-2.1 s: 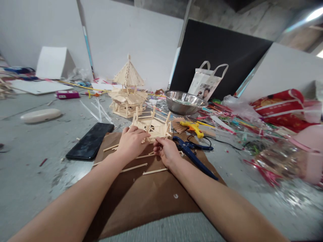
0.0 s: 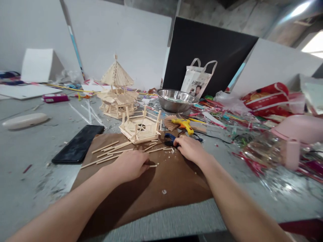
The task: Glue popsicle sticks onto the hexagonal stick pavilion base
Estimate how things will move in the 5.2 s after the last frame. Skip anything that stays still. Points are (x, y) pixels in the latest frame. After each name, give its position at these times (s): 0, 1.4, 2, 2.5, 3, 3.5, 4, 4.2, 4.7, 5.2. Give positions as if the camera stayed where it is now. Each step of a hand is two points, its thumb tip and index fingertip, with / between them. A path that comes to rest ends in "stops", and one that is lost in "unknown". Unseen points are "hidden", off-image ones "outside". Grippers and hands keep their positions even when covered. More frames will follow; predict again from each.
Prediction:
yellow hot glue gun: (184, 124) (184, 124) (184, 124) (187, 122) (191, 119) (181, 134) (174, 142) (173, 143) (181, 136) (177, 140)
short wooden stick piece: hidden hidden hidden hidden hidden (150, 142) (160, 151) (160, 155) (150, 144) (146, 141)
left hand: (147, 164)/(145, 165) (150, 157)/(150, 159) (151, 151)/(147, 159) (151, 152)/(148, 161) (156, 151)/(155, 161) (151, 142)/(154, 148) (159, 151)/(161, 156) (163, 157)/(163, 165) (156, 147)/(153, 154) (149, 143)/(146, 148)
right hand: (181, 146)/(176, 146) (159, 149)/(159, 150) (169, 133)/(167, 135) unknown

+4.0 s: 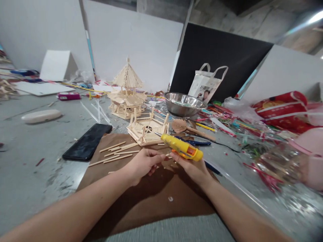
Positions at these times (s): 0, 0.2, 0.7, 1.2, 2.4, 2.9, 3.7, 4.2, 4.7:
yellow hot glue gun: (183, 147) (181, 148) (190, 142) (186, 146) (184, 146) (184, 145) (184, 145) (184, 145) (164, 161)
short wooden stick piece: (168, 156) (168, 159) (158, 148) (153, 144) (153, 144) (154, 143) (153, 144) (152, 143) (139, 144)
left hand: (168, 155)/(169, 161) (171, 162)/(170, 170) (164, 151)/(160, 158) (157, 146)/(153, 151) (157, 146)/(155, 151) (157, 145)/(156, 152) (156, 147)/(152, 152) (153, 143)/(149, 148) (141, 145)/(139, 149)
right hand: (172, 153)/(173, 149) (170, 156)/(170, 151) (180, 148)/(179, 147) (179, 153)/(177, 149) stops

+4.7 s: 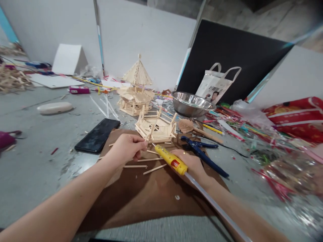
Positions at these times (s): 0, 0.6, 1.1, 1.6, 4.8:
yellow hot glue gun: (172, 160) (167, 158) (167, 159) (165, 159) (195, 130)
short wooden stick piece: (148, 141) (147, 143) (148, 143) (148, 143) (155, 146)
left hand: (151, 142)/(148, 147) (149, 146)/(140, 154) (151, 147)/(140, 155) (151, 146)/(139, 155) (155, 147)/(153, 154)
right hand: (173, 163)/(170, 155) (171, 159)/(170, 155) (172, 158)/(171, 157) (172, 157)/(171, 157) (193, 129)/(200, 134)

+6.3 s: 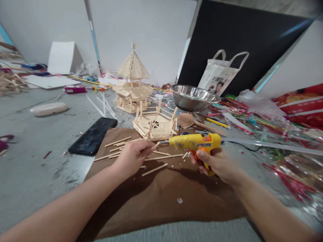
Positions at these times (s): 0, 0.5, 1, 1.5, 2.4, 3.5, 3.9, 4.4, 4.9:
yellow hot glue gun: (197, 143) (197, 142) (209, 120) (198, 124) stops
short wooden stick piece: (156, 145) (157, 145) (157, 145) (150, 144) (149, 143) (151, 142) (150, 142) (151, 141) (152, 140)
left hand: (155, 148)/(155, 151) (155, 148)/(153, 156) (157, 148)/(152, 160) (152, 146)/(151, 153) (152, 146)/(153, 153) (154, 143)/(152, 149) (152, 143)/(152, 148) (153, 143)/(153, 149) (148, 148)/(149, 155)
right hand: (196, 151)/(194, 157) (195, 152)/(194, 158) (207, 120)/(203, 127) (198, 115)/(204, 123) (152, 149)/(152, 148) (153, 145)/(148, 146) (152, 144)/(147, 148) (153, 144)/(150, 151) (155, 142)/(153, 145)

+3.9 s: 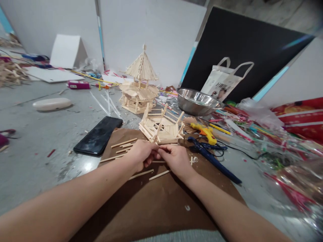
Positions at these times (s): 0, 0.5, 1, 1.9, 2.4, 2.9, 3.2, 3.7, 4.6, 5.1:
left hand: (160, 147)/(160, 152) (161, 147)/(160, 153) (156, 151)/(156, 159) (158, 156)/(157, 148) stops
right hand: (160, 148)/(155, 152) (161, 148)/(157, 155) (162, 146)/(159, 148) (161, 145)/(159, 147) (161, 145)/(160, 148) (160, 144)/(159, 146) (160, 144)/(158, 145) (159, 143)/(158, 144) (160, 145)/(158, 138) (161, 145)/(159, 138)

